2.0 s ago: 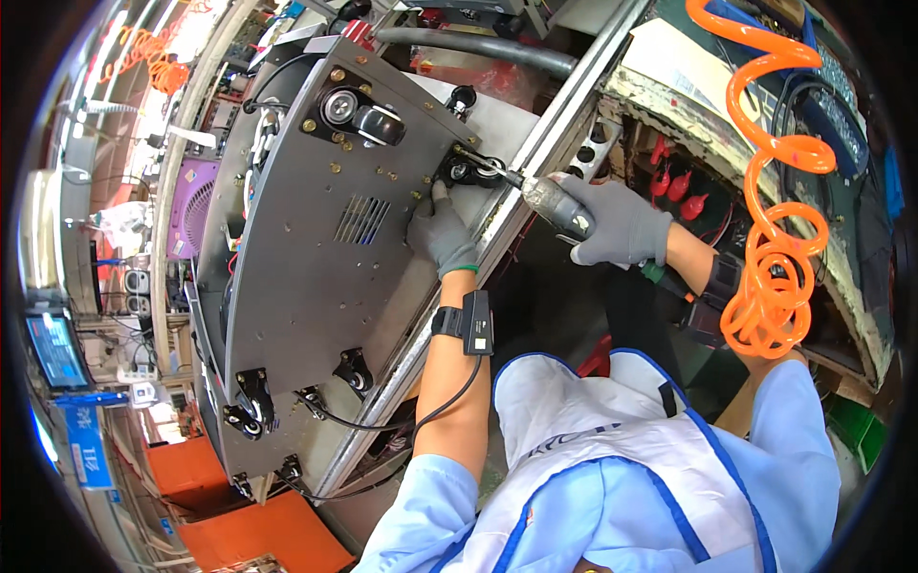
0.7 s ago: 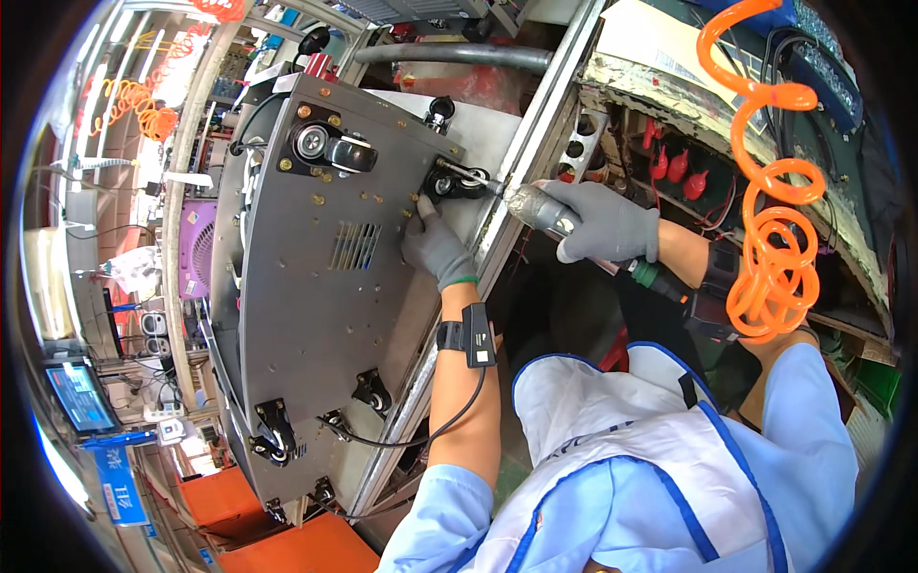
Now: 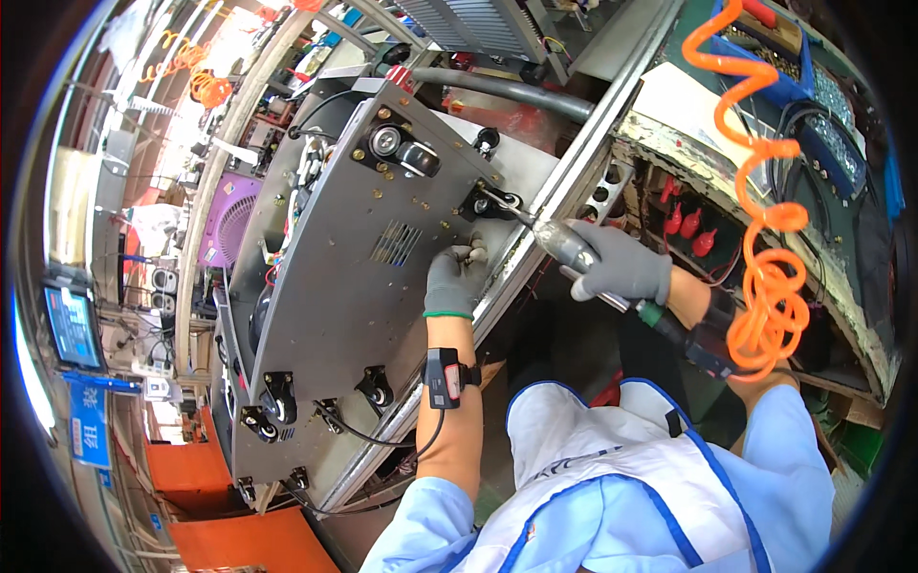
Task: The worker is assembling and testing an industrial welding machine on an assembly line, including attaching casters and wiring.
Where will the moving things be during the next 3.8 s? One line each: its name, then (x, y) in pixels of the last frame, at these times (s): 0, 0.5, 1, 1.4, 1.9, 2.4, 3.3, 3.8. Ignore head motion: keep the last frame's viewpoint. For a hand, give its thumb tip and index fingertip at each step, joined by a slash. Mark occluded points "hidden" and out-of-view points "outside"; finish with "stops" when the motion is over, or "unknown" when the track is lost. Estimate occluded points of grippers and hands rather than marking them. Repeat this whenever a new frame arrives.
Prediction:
pneumatic screwdriver: (577, 254) (587, 293) (584, 294) (582, 298) (564, 288) (561, 278) stops
left hand: (467, 248)/(470, 234) (467, 230)/(475, 230) (476, 230)/(480, 221) (474, 236)/(478, 230) (470, 232)/(478, 232) (463, 252)/(473, 245) (460, 247)/(469, 243) (458, 238)/(468, 240)
right hand: (581, 294)/(561, 245) (599, 340)/(568, 276) (590, 334)/(564, 271) (588, 335)/(570, 266) (562, 327)/(549, 266) (569, 313)/(548, 272) (560, 285)/(538, 266) (562, 296)/(540, 269)

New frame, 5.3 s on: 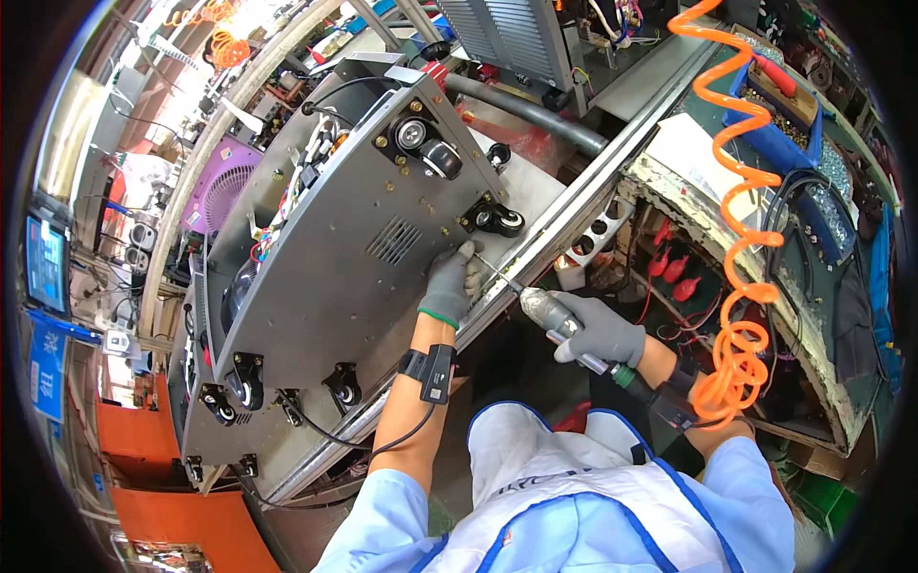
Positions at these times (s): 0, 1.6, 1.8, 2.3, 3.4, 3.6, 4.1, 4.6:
pneumatic screwdriver: (559, 321) (546, 308) (548, 308) (548, 304) (574, 331) (580, 331) (594, 337) (606, 336)
left hand: (471, 243)/(479, 250) (443, 265)/(456, 262) (440, 266)/(451, 266) (447, 259)/(459, 261) (484, 244)/(487, 254) (486, 242)/(491, 249) (501, 251)/(510, 259) (504, 240)/(521, 246)
right hand: (561, 354)/(542, 301) (557, 334)/(554, 285) (546, 335)/(543, 281) (540, 332)/(529, 296) (582, 367)/(571, 299) (585, 369)/(576, 299) (602, 377)/(591, 309) (621, 368)/(585, 327)

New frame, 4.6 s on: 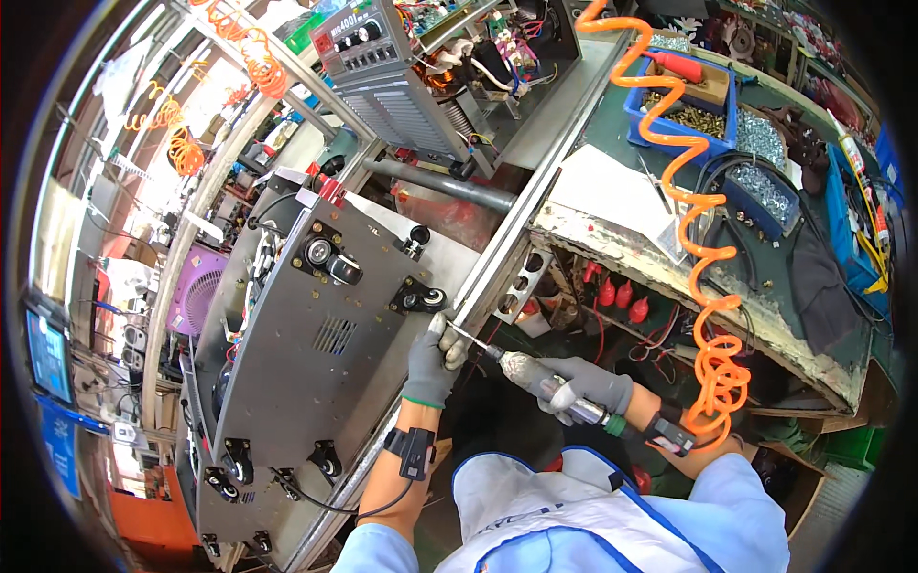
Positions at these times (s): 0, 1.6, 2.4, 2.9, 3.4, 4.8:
pneumatic screwdriver: (539, 382) (508, 338) (506, 334) (501, 332) (526, 351) hidden
gray welding machine chassis with casters: (291, 341) (291, 341) (291, 341) (291, 341) (291, 341) (248, 318)
black swivel caster: (419, 298) (415, 302) (414, 301) (413, 301) (412, 299) (320, 274)
left hand: (435, 312)/(453, 314) (418, 306)/(405, 308) (420, 306)/(408, 310) (418, 309)/(407, 312) (414, 301)/(397, 300) (252, 429)/(242, 437)
right hand: (556, 410)/(523, 377) (516, 364)/(503, 316) (510, 361)/(494, 324) (506, 362)/(488, 324) (524, 384)/(516, 323) outside

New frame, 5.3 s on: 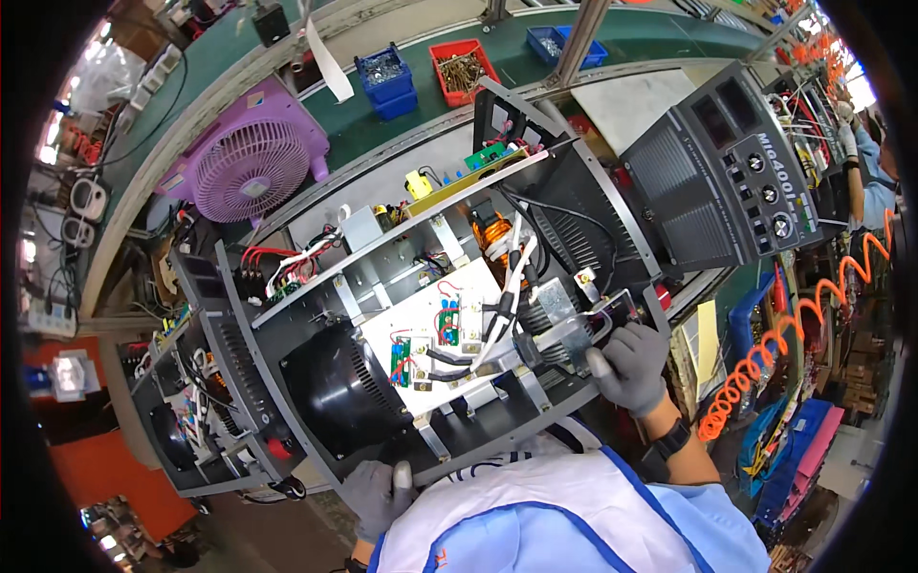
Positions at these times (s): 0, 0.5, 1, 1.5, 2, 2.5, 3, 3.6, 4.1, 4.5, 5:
gray welding machine chassis with casters: (448, 315) (444, 314) (438, 307) (444, 286) (449, 287) (427, 316) (454, 285) stops
MIG400 welding machine with green circuit board: (746, 179) (746, 179) (746, 179) (746, 179) (746, 179) (746, 179) (746, 179) (757, 177) (760, 188) (764, 182) (751, 171)
left hand: (408, 469)/(391, 485) (397, 483)/(385, 494) (404, 455)/(398, 469) (398, 420)/(393, 428) (399, 413)/(395, 420) (375, 425)/(366, 433) (557, 418)/(538, 404) (793, 265)/(809, 261) (807, 265)/(817, 263) (806, 253)/(819, 255) (792, 208)/(801, 209)
right hand: (595, 353)/(614, 360) (598, 379)/(609, 378) (601, 342)/(615, 345) (589, 314)/(601, 306) (589, 291)/(605, 302) (592, 329)/(600, 302) (774, 286)/(774, 277) (785, 219)/(782, 216) (791, 206)/(788, 208) (789, 201)/(786, 207) (778, 215)/(773, 211)

